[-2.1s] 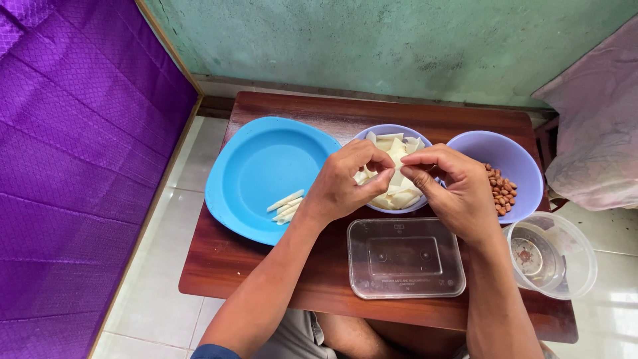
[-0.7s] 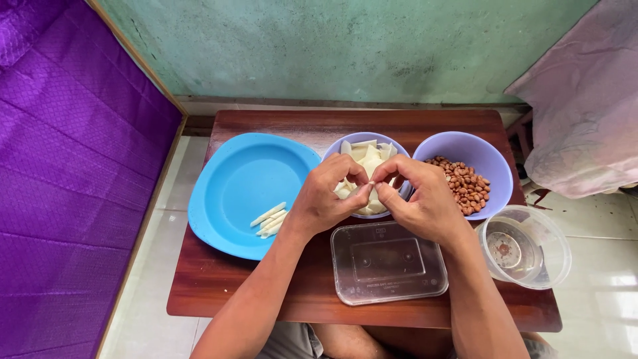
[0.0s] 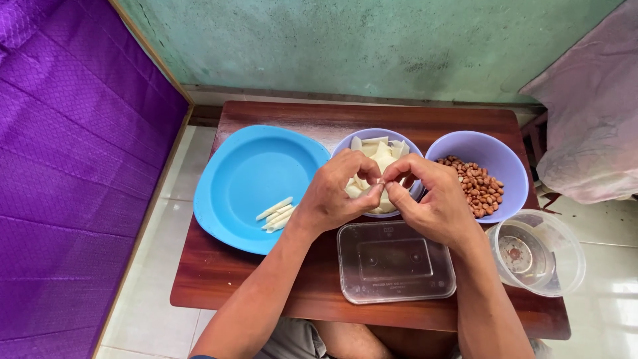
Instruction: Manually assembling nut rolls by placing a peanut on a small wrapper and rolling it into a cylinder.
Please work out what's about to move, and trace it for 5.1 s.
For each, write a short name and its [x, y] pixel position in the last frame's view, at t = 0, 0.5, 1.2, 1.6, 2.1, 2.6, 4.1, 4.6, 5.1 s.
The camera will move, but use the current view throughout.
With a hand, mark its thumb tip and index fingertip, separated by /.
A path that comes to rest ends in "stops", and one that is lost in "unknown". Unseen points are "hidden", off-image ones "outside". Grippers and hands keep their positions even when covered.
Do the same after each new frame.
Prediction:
small white pastry wrapper: [383, 182] [383, 185] [385, 181] [386, 180] [386, 176] [383, 174] [389, 264] [373, 256] [378, 255]
left hand: [383, 184]/[374, 181] [383, 186]/[375, 185] [385, 182]/[380, 181] [386, 180]/[380, 178] [387, 180]/[379, 180] [384, 179]/[375, 176] [379, 260]/[377, 259] [368, 252]/[359, 255] [373, 251]/[363, 251]
right hand: [385, 185]/[387, 183] [385, 188]/[387, 186] [386, 182]/[387, 183] [388, 181]/[390, 182] [388, 176]/[387, 174] [388, 178]/[386, 173] [412, 270]/[409, 269] [410, 246]/[413, 227] [425, 246]/[424, 219]

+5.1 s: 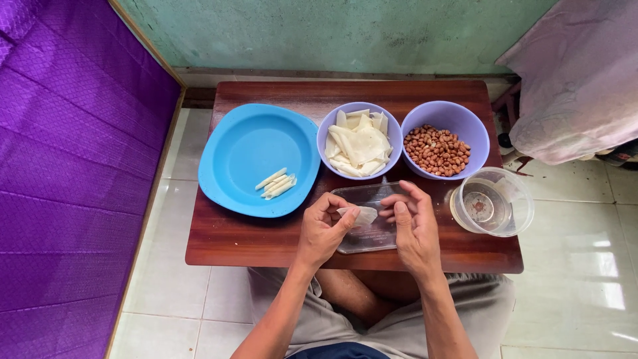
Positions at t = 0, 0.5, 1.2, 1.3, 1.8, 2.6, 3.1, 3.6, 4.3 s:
small white pastry wrapper: [363, 214] [362, 218] [384, 219] [383, 208] [382, 215] [373, 219] [387, 230] [380, 217] [377, 226]
left hand: [358, 211]/[350, 213] [362, 208]/[364, 203] [350, 205]/[351, 201] [349, 203]/[353, 201] [374, 215]/[375, 212] [367, 214]/[370, 208] [377, 228]/[379, 220] [367, 228]/[368, 223] [382, 237]/[380, 210]
right hand: [401, 203]/[400, 182] [372, 221]/[370, 215] [390, 217]/[387, 210] [392, 216]/[386, 209] [383, 233]/[381, 216] [374, 257]/[373, 252] [397, 224]/[411, 200] [384, 228]/[384, 219] [390, 233]/[384, 233]

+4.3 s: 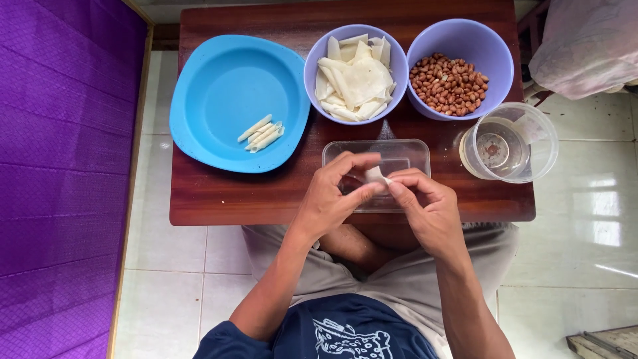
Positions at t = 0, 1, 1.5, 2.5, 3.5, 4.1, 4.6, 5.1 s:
left hand: [383, 189]/[381, 159] [369, 183]/[372, 178] [363, 176]/[369, 173] [410, 110]/[409, 100] [404, 106]/[415, 94] [406, 107]/[414, 93] [407, 109]/[413, 96] [398, 144]/[407, 138]
right hand: [392, 184]/[385, 185] [409, 171]/[405, 165] [380, 200]/[378, 192] [427, 102]/[423, 87] [453, 84]/[447, 81] [442, 84]/[441, 80] [441, 68]/[438, 69] [437, 115]/[426, 110]

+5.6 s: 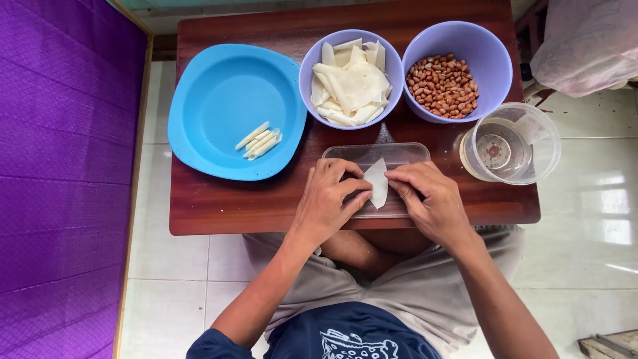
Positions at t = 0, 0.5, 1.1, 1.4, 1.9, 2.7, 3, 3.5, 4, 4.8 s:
left hand: [369, 194]/[368, 191] [370, 195]/[367, 194] [370, 192]/[369, 186] [365, 195]/[366, 192] [365, 195]/[366, 188] [340, 191]/[337, 193] [341, 191]/[337, 195] [355, 195]/[354, 194] [353, 198]/[354, 188] [369, 202]/[369, 196]
right hand: [390, 180]/[385, 176] [393, 180]/[387, 178] [382, 197]/[381, 197] [375, 194]/[372, 191] [378, 193]/[378, 181] [375, 192]/[375, 181] [372, 192]/[371, 182] [366, 187]/[363, 182] [384, 187]/[384, 175] [391, 184]/[389, 172]

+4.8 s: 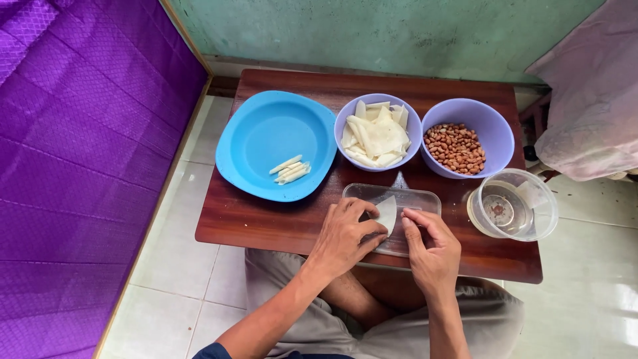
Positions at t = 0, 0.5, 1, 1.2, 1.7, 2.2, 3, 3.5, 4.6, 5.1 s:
reddish-brown peanut: hidden hidden hidden hidden [400, 223] [387, 230] [383, 225] hidden hidden hidden
left hand: [382, 238]/[382, 232] [385, 240]/[384, 237] [381, 228]/[378, 228] [375, 219]/[379, 215] [378, 230]/[393, 210] [380, 233]/[392, 208] [382, 231]/[392, 208] [381, 232]/[391, 208] [379, 223]/[387, 198] [377, 224]/[387, 199]
right hand: [405, 224]/[404, 213] [404, 223]/[402, 216] [400, 223]/[398, 219] [400, 225]/[397, 220] [401, 224]/[400, 220] [390, 228]/[388, 227] [388, 228]/[386, 225] [391, 234]/[387, 229] [387, 220]/[384, 216] [386, 218]/[385, 218]

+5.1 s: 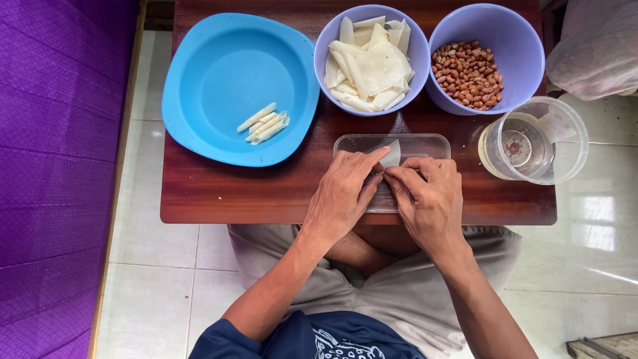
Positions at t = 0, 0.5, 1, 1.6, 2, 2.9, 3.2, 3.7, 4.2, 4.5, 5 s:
small white pastry wrapper: [390, 157] [389, 158] [387, 159] [387, 163] [386, 166] [380, 159] [395, 158] [397, 162] [387, 168] [382, 170] [381, 185]
left hand: [378, 179]/[388, 150] [379, 178]/[388, 143] [378, 175]/[390, 143] [380, 180]/[388, 153] [378, 177]/[390, 147] [380, 171]/[380, 139] [397, 179]/[391, 156] [396, 178]/[391, 167] [395, 177]/[391, 166] [398, 187]/[385, 164] [397, 197]/[399, 187]
right hand: [387, 172]/[386, 171] [385, 169]/[389, 170] [386, 175]/[387, 173] [391, 175]/[387, 174] [389, 172]/[388, 170] [392, 161]/[392, 160] [403, 163]/[395, 160] [403, 170]/[387, 175] [403, 174]/[392, 167] [397, 187]/[381, 176] [390, 191]/[378, 193]

